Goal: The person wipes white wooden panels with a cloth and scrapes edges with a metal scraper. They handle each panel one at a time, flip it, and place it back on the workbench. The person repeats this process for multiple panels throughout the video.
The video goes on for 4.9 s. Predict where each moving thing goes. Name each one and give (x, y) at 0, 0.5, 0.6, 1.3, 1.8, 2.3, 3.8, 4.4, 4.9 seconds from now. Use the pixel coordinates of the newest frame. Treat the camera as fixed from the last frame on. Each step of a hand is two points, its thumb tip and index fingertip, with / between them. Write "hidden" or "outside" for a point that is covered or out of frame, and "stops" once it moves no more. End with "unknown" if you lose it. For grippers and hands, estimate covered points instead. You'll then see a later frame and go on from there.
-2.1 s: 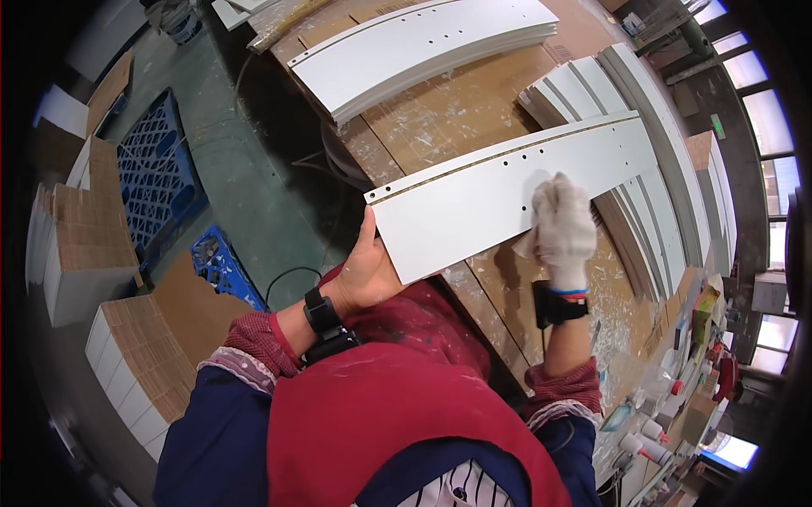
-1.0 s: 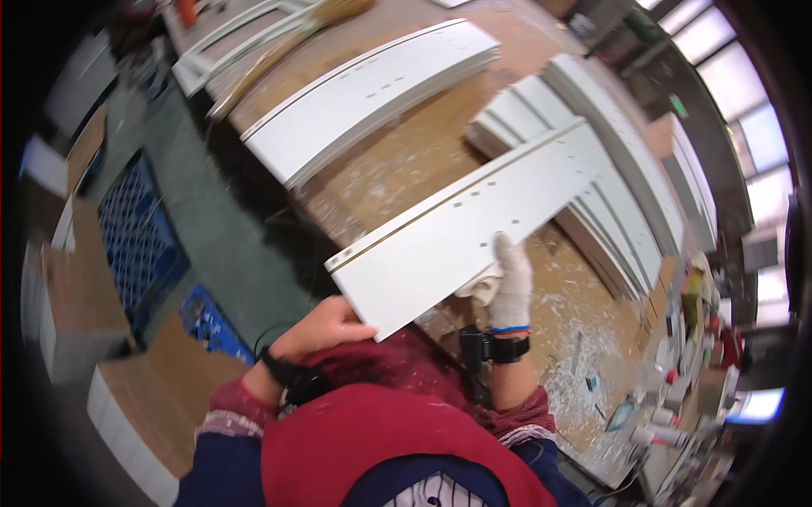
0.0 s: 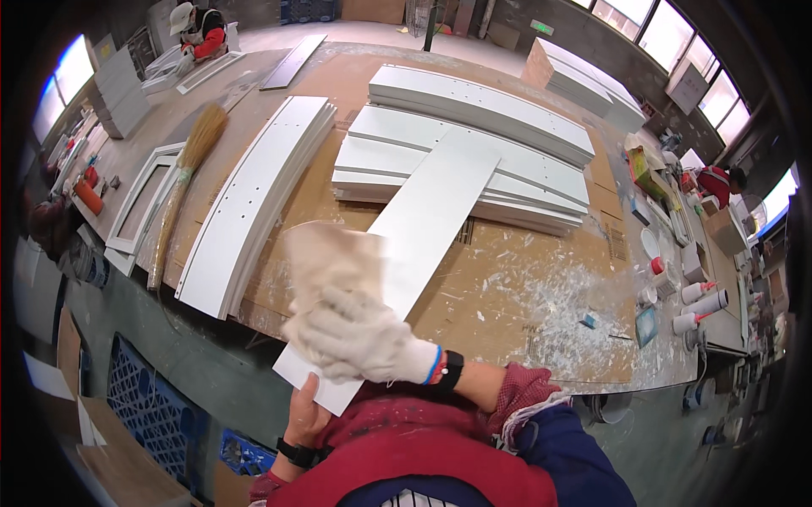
white wooden panel: (409, 241) (387, 276) (392, 269) (396, 265) (382, 273) (381, 267) (381, 271) (382, 276) (395, 267)
beige wiping cloth: (332, 273) (436, 144) (465, 130) (486, 144) (468, 173) (426, 243) (302, 316) (519, 228) (454, 318)
left hand: (316, 376)/(320, 349) (316, 387)/(322, 366) (316, 388)/(322, 367) (303, 385)/(319, 369) (304, 392)/(317, 377) (307, 387)/(321, 369) (286, 360)/(319, 334) (269, 364)/(320, 334) (297, 361)/(321, 352)
right hand: (330, 367)/(308, 328) (428, 180)/(423, 154) (449, 144)/(450, 121) (473, 164)/(481, 140) (442, 217)/(456, 188) (399, 302)/(407, 266) (326, 380)/(296, 347) (519, 220)/(522, 213) (523, 300)/(536, 286)

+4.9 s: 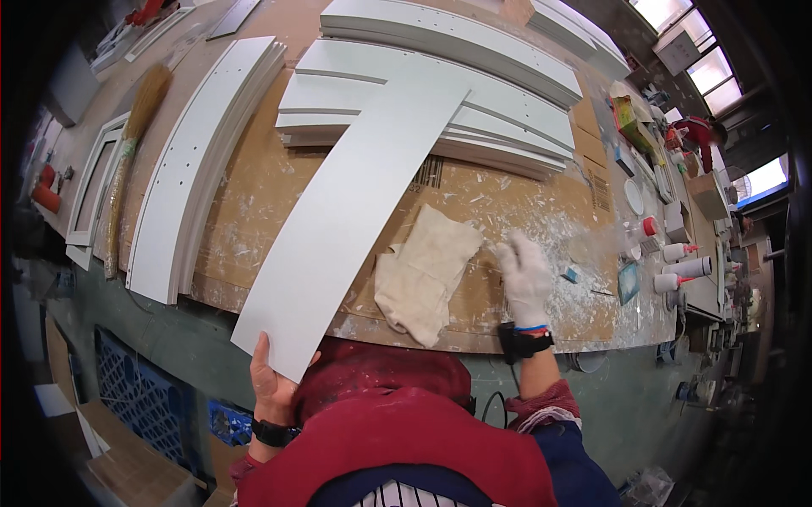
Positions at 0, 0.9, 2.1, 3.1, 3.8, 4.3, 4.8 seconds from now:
metal scraper blade: hidden (441, 192) (431, 101) (479, 78) (430, 100) (396, 137) (425, 111)
left hand: (258, 332)/(283, 318) (253, 338)/(274, 327) (228, 353)/(250, 339) (224, 346)/(245, 331) stops
right hand: (500, 251)/(514, 235) (450, 207)/(449, 189) (446, 114)/(443, 108) (488, 94)/(489, 90) (447, 112)/(445, 111) (417, 156)/(411, 148) (445, 125)/(443, 126)

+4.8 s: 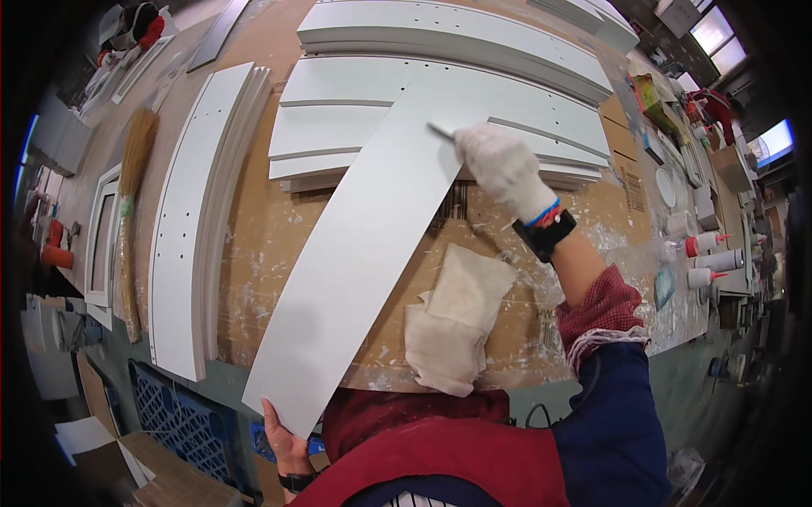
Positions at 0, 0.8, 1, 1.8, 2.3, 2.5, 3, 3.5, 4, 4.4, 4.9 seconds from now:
white wooden panel: (364, 241) (380, 243) (369, 260) (345, 282) (357, 266) (342, 270) (387, 332) (372, 310) (406, 271) (404, 276) (399, 280)
metal scraper blade: (441, 133) (518, 74) (460, 86) (375, 391) (498, 268) (510, 248) (556, 241) (513, 224) (457, 233) (419, 185) (455, 143)
left hand: (262, 400)/(281, 381) (267, 397)/(286, 377) (267, 398)/(292, 374) (260, 394)/(281, 364) (280, 396)/(279, 371) (277, 414)/(261, 388) (292, 413)/(264, 402) (251, 409)/(263, 378) (309, 384)/(317, 368) (304, 390)/(308, 372) (301, 395)/(306, 379)
right hand: (467, 148)/(464, 149) (521, 85)/(527, 79) (471, 101)/(475, 94) (400, 397)/(391, 390) (507, 283)/(503, 288) (518, 264)/(509, 264) (563, 253)/(545, 245) (516, 240)/(502, 237) (481, 242)/(480, 235) (435, 194)/(434, 189) (483, 145)/(483, 142)

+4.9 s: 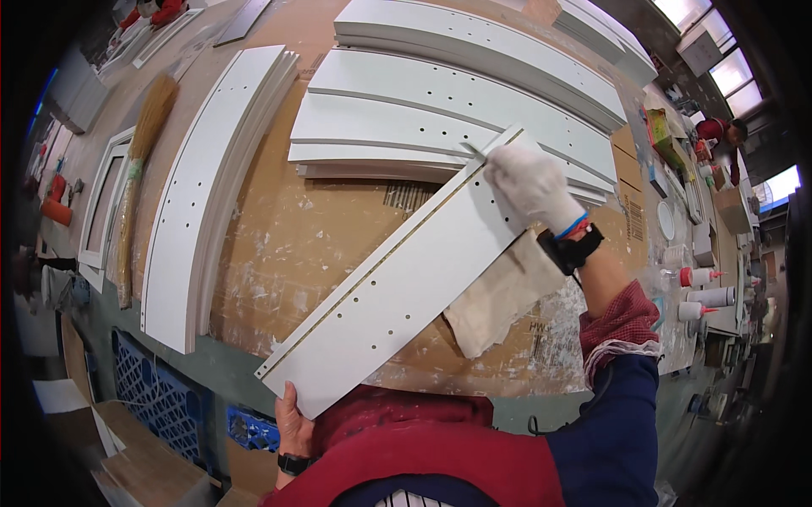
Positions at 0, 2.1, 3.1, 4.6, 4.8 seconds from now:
white wooden panel: (400, 279) (400, 301) (194, 173) stops
metal scraper blade: (476, 152) (481, 252) (512, 283) (609, 164) (605, 162)
left hand: (288, 381)/(294, 366) (291, 386)/(313, 357) (142, 311)/(146, 287) (312, 87)/(304, 103) (260, 111)/(260, 117)
right hand: (502, 157)/(502, 154) (484, 274)/(478, 255) (515, 298)/(507, 288) (610, 171)/(609, 184) (604, 170)/(603, 184)

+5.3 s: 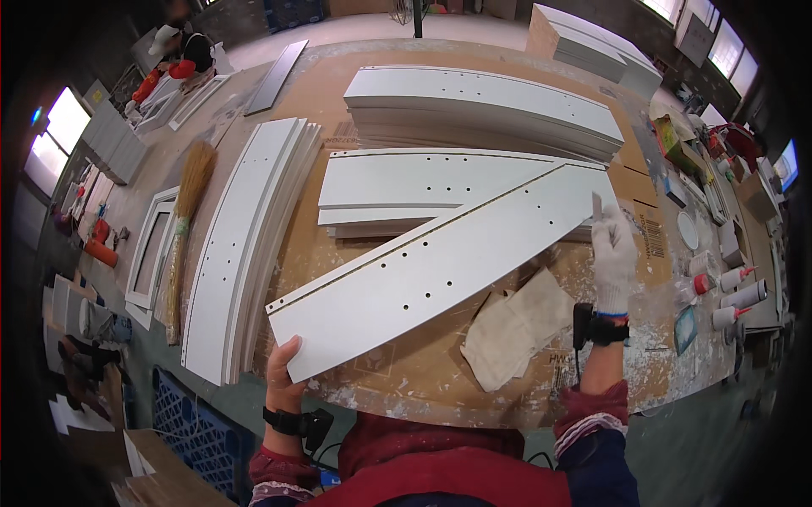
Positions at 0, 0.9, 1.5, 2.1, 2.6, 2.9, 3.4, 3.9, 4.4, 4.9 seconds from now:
white wooden panel: (444, 264) (413, 283) (429, 296) (439, 304) (436, 299) (437, 299) (437, 304) (433, 310) (424, 324) (429, 326)
metal scraper blade: (598, 208) (535, 256) (479, 294) (538, 177) (524, 194) (505, 238) (521, 155) (432, 251) (334, 353) (393, 305)
left hand: (295, 337)/(303, 311) (266, 379)/(267, 344) (326, 405)/(331, 387) (339, 413)/(346, 399) (334, 414)/(344, 402) (334, 413)/(342, 400) (338, 414)/(342, 399) (344, 406)/(350, 390) (363, 410)/(362, 383) (373, 406)/(372, 381)
right hand: (596, 227)/(592, 229) (451, 254)/(449, 241) (497, 316)/(499, 307) (551, 196)/(555, 196) (543, 213)/(545, 213) (541, 236)/(541, 228) (524, 171)/(528, 169) (458, 251)/(454, 247) (357, 361)/(350, 357) (356, 372)/(347, 366)

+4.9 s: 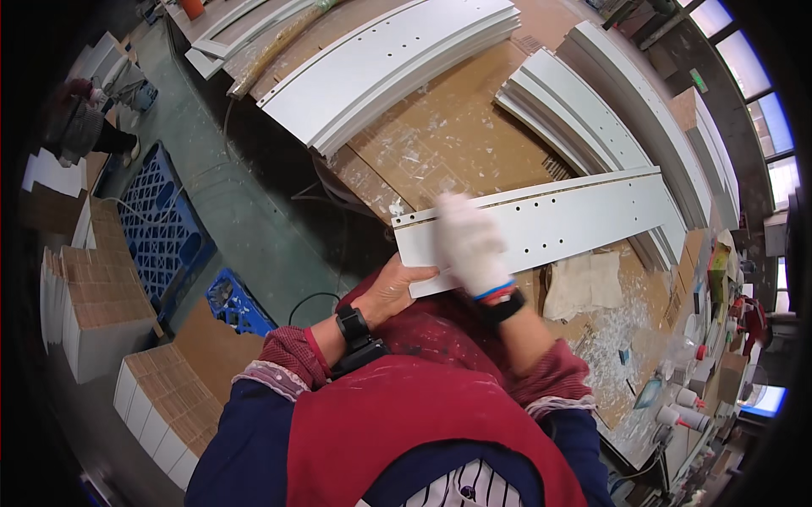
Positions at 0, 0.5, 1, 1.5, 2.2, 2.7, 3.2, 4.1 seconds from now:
white wooden panel: (539, 226) (529, 227) (532, 226) (531, 227) (528, 221) (545, 226) (559, 225) (507, 205)
metal scraper blade: (527, 188) (595, 188) (336, 245) (617, 202) (438, 259) (553, 240) (567, 235) (542, 166)
left hand: (433, 269)/(438, 245) (433, 257)/(443, 236) (419, 269)/(430, 250) (384, 221)/(440, 226) (371, 216)/(435, 220) (405, 267)/(417, 242) (403, 242)/(425, 208) (373, 265)/(381, 245)
right hand: (445, 224)/(443, 214) (585, 197)/(584, 192) (374, 250)/(367, 240) (610, 216)/(613, 210) (463, 283)/(453, 268) (546, 262)/(538, 260) (562, 255)/(553, 254) (555, 191)/(557, 191)

